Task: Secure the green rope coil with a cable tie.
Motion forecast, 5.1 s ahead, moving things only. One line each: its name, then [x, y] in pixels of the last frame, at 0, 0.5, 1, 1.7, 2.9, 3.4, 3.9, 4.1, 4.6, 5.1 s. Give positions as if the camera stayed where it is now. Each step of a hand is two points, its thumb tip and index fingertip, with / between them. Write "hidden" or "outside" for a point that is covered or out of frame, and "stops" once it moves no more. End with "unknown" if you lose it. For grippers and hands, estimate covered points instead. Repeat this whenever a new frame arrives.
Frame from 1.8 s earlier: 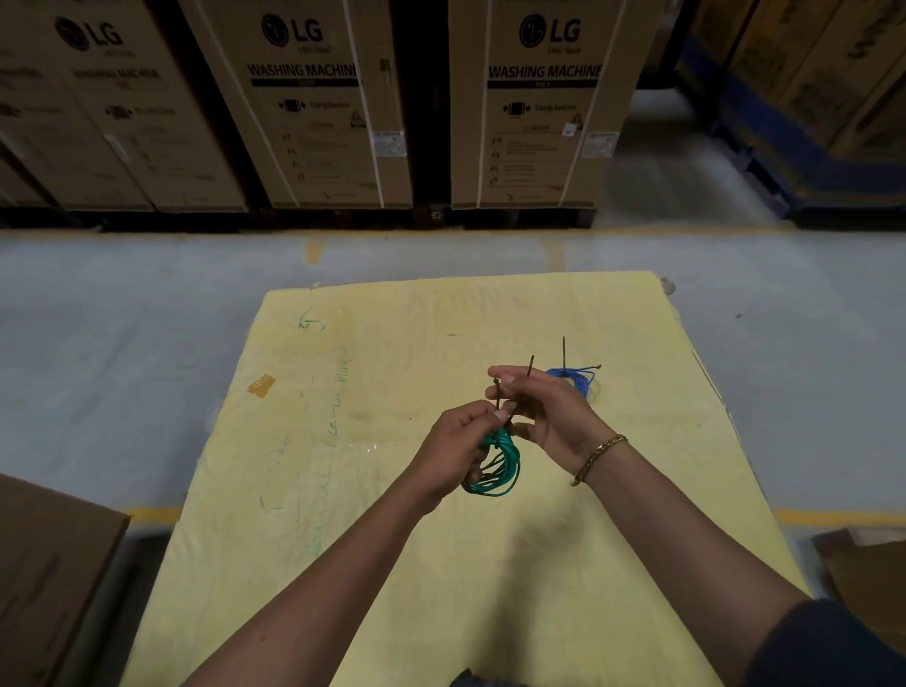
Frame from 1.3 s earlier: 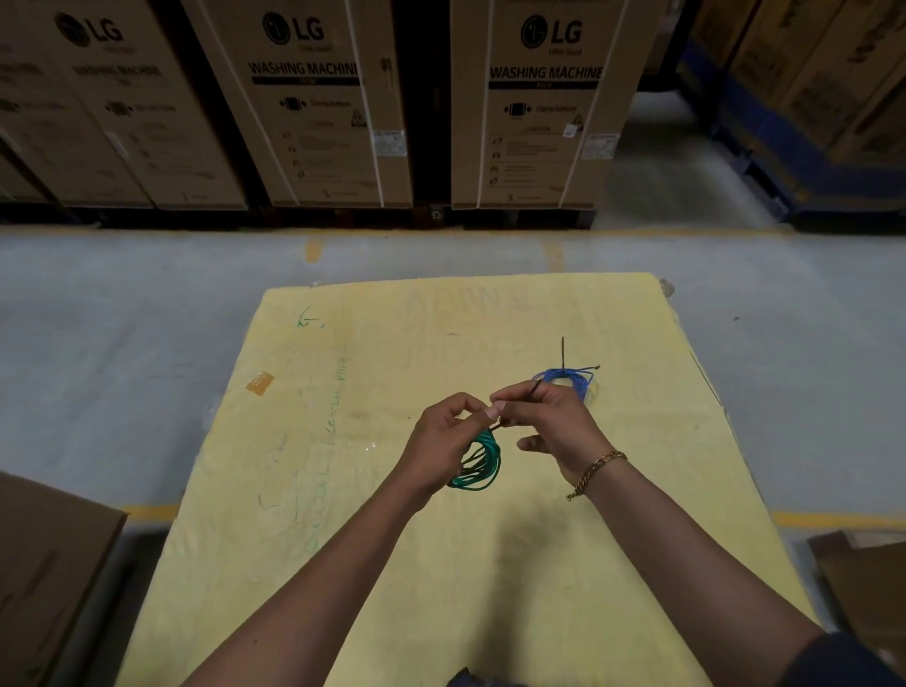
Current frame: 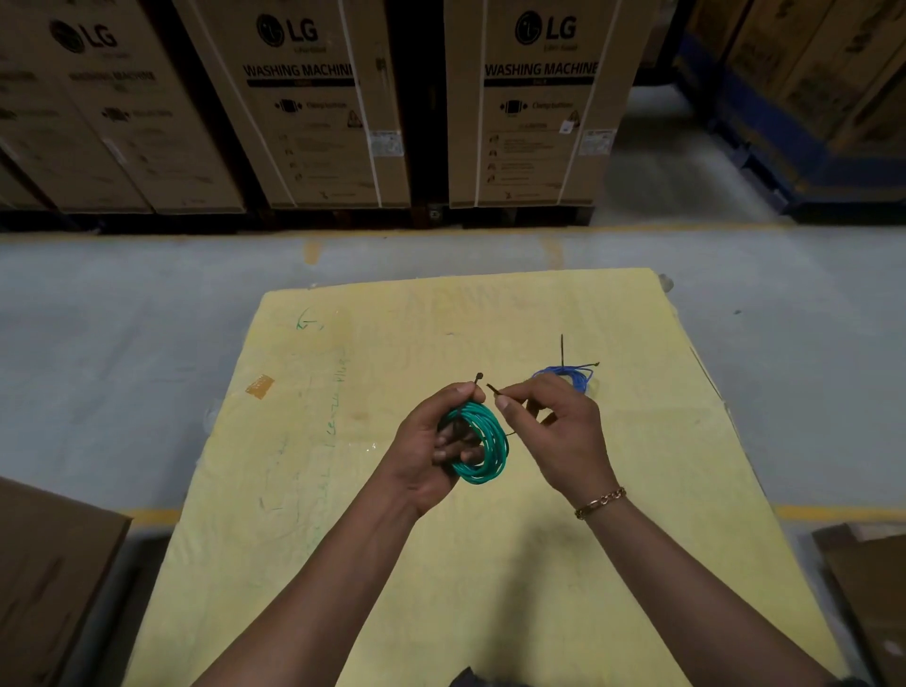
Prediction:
green rope coil: [476, 442] [481, 447] [485, 451] [481, 448] [490, 455] [500, 464] [487, 465] [485, 463] [487, 455] [488, 454]
left hand: [475, 389]/[480, 402] [481, 393]/[487, 406] [489, 398]/[495, 410] [483, 394]/[488, 408] [493, 394]/[496, 416] [498, 404]/[504, 427] [486, 407]/[495, 422] [485, 402]/[487, 419] [484, 393]/[488, 412] [483, 395]/[485, 412]
right hand: [504, 397]/[501, 402] [504, 397]/[496, 398] [507, 392]/[500, 394] [509, 394]/[504, 396] [512, 401]/[505, 407] [514, 403]/[515, 414] [509, 396]/[504, 401] [505, 394]/[503, 400] [509, 386]/[505, 391] [510, 385]/[506, 389]

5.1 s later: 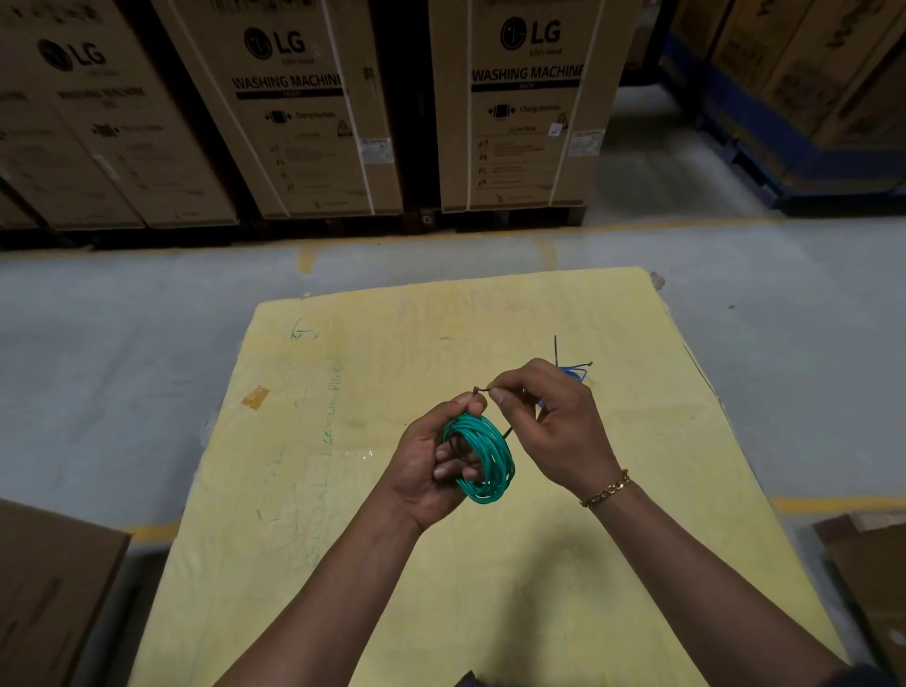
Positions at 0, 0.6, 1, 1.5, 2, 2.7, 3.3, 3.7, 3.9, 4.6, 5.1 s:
green rope coil: [480, 458] [479, 459] [479, 468] [466, 466] [476, 461] [479, 442] [475, 430] [473, 423] [471, 417] [461, 414] [452, 418]
black cable tie: [508, 431] [505, 436] [503, 442] [499, 442] [504, 429] [493, 396] [495, 405] [494, 403] [494, 405] [490, 404] [486, 405]
left hand: [473, 400]/[475, 416] [472, 400]/[474, 420] [475, 409]/[473, 428] [466, 406]/[451, 424] [468, 393]/[468, 412] [473, 384]/[483, 403] [473, 373]/[482, 385] [474, 375]/[479, 384] [474, 379]/[479, 388] [474, 391]/[475, 384] [471, 394]/[472, 384]
right hand: [500, 388]/[496, 392] [495, 395]/[493, 402] [496, 395]/[493, 403] [495, 393]/[489, 395] [487, 388]/[472, 386] [508, 370]/[514, 338] [493, 387]/[497, 398] [501, 386]/[504, 393] [500, 388]/[505, 395] [496, 388]/[499, 393] [493, 394]/[496, 399]

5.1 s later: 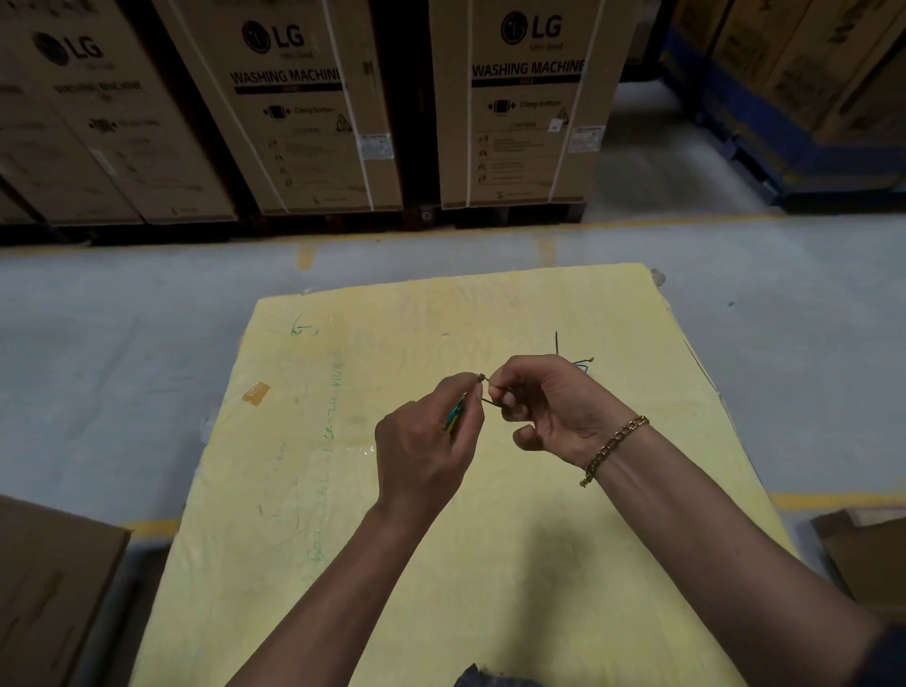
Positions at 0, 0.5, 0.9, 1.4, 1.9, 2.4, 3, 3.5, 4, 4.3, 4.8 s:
green rope coil: [456, 414] [471, 429] [469, 442] [460, 439] [448, 426] [461, 436] [464, 430] [472, 426] [476, 427] [477, 429] [470, 423]
black cable tie: [490, 401] [488, 405] [489, 412] [483, 411] [482, 405] [483, 402] [485, 395] [484, 382] [492, 395] [479, 388] [478, 385]
left hand: [474, 389]/[476, 379] [473, 377]/[480, 387] [478, 389]/[481, 392] [467, 387]/[470, 393] [445, 380]/[449, 383] [457, 382]/[464, 391] [451, 376]/[464, 383] [461, 364]/[472, 374] [470, 372]/[482, 372] [477, 374]/[485, 375] [466, 360]/[465, 376]
right hand: [496, 389]/[499, 394] [491, 391]/[496, 397] [493, 396]/[496, 399] [482, 393]/[484, 396] [498, 393]/[502, 396] [493, 357]/[484, 363] [499, 356]/[509, 320] [473, 381]/[476, 383] [487, 377]/[478, 374] [503, 374]/[491, 371] [486, 393]/[493, 403]

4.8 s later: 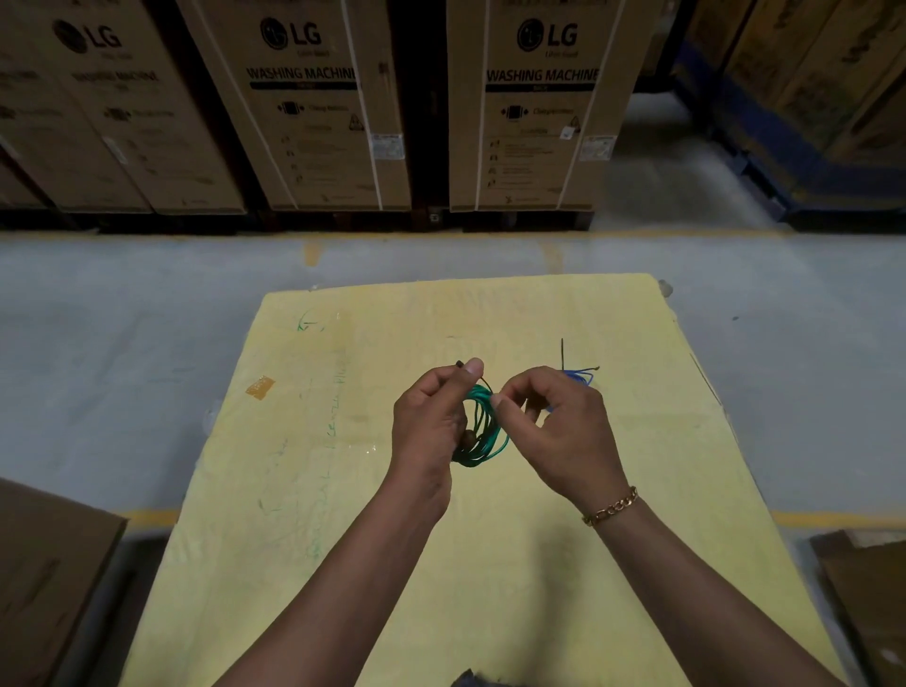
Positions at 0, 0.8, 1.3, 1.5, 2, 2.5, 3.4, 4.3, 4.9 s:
green rope coil: [478, 426] [472, 429] [481, 447] [479, 433] [475, 442] [487, 465] [489, 439] [459, 419] [467, 410]
black cable tie: [488, 388] [500, 397] [491, 410] [481, 416] [476, 427] [516, 406] [494, 430] [447, 401] [462, 394]
left hand: [478, 363]/[476, 379] [457, 363]/[472, 382] [492, 390]/[498, 402] [485, 381]/[487, 388] [479, 387]/[484, 397] [500, 428]/[503, 427] [477, 383]/[483, 392] [445, 371]/[449, 378] [462, 376]/[464, 383]
right hand: [497, 397]/[503, 407] [504, 401]/[493, 405] [491, 403]/[501, 413] [517, 390]/[495, 386] [515, 454]/[512, 463] [557, 367]/[566, 370] [519, 377]/[511, 356] [504, 419]/[495, 418] [474, 447]/[488, 457]

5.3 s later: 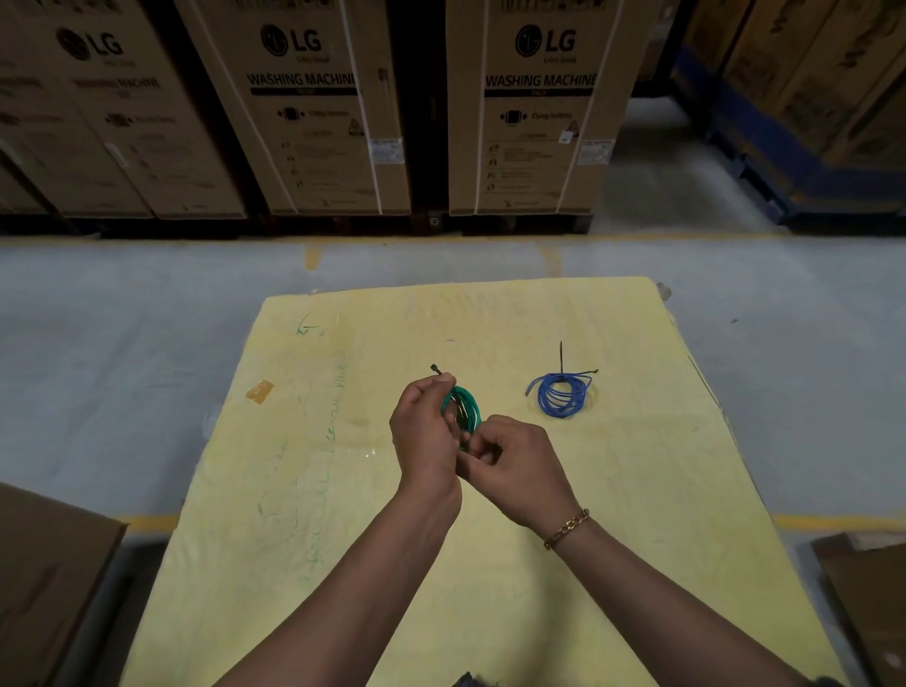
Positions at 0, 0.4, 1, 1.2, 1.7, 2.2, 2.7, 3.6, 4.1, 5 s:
green rope coil: [462, 414] [446, 429] [470, 468] [463, 446] [471, 443] [474, 427] [476, 440] [447, 404] [457, 413] [433, 396]
black cable tie: [459, 408] [482, 407] [503, 438] [487, 420] [475, 415] [485, 394] [493, 425] [477, 392] [477, 382] [474, 362]
left hand: [449, 385]/[453, 387] [437, 381]/[442, 387] [479, 415]/[480, 429] [483, 410]/[477, 414] [466, 392]/[472, 393] [461, 379]/[466, 375] [461, 384]/[469, 384] [451, 367]/[461, 368] [450, 372]/[459, 376] [456, 366]/[457, 371]
right hand: [449, 453]/[474, 468] [540, 387]/[565, 345] [491, 402]/[481, 407] [492, 399]/[492, 413] [523, 403]/[495, 368] [523, 360]/[515, 362] [502, 370]/[493, 365] [483, 384]/[484, 386] [478, 373]/[482, 359] [489, 363]/[493, 377]

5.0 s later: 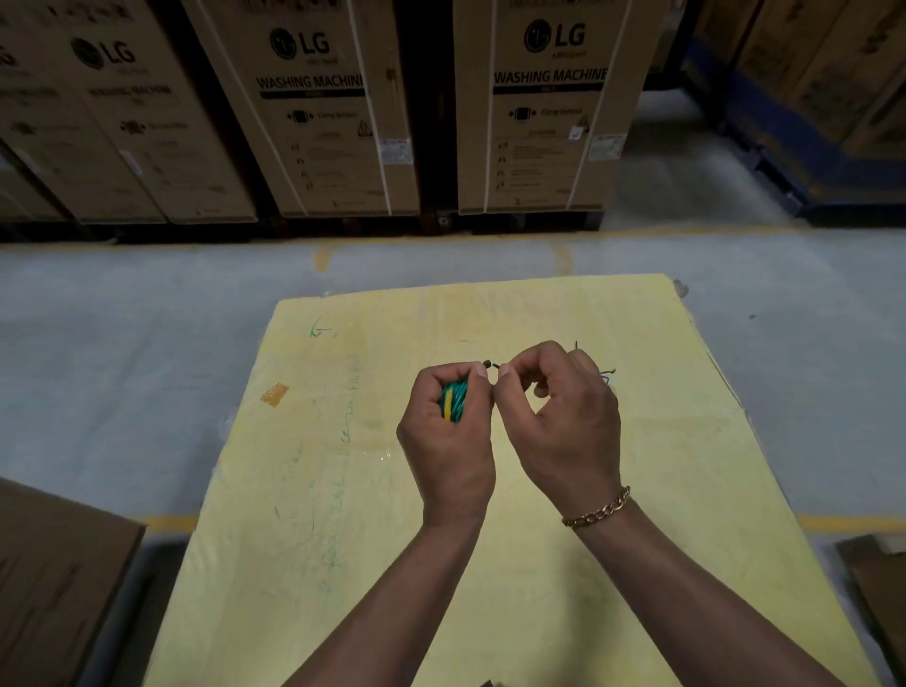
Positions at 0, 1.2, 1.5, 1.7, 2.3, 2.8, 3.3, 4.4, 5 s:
green rope coil: [453, 401] [456, 410] [458, 415] [474, 428] [476, 426] [491, 460] [489, 435] [490, 434] [480, 427]
black cable tie: [494, 365] [492, 397] [491, 390] [489, 385] [500, 396] [518, 430] [491, 400] [485, 385] [488, 381]
left hand: [476, 370]/[476, 375] [477, 386]/[481, 390] [476, 390]/[479, 396] [472, 391]/[479, 394] [485, 386]/[490, 395] [490, 406]/[493, 412] [475, 387]/[481, 389] [476, 385]/[481, 396] [480, 380]/[481, 391]
right hand: [510, 367]/[515, 381] [502, 380]/[504, 389] [500, 385]/[502, 395] [500, 379]/[503, 390] [502, 377]/[500, 390] [501, 397]/[501, 409] [502, 386]/[501, 393] [501, 386]/[503, 395] [502, 378]/[506, 394]

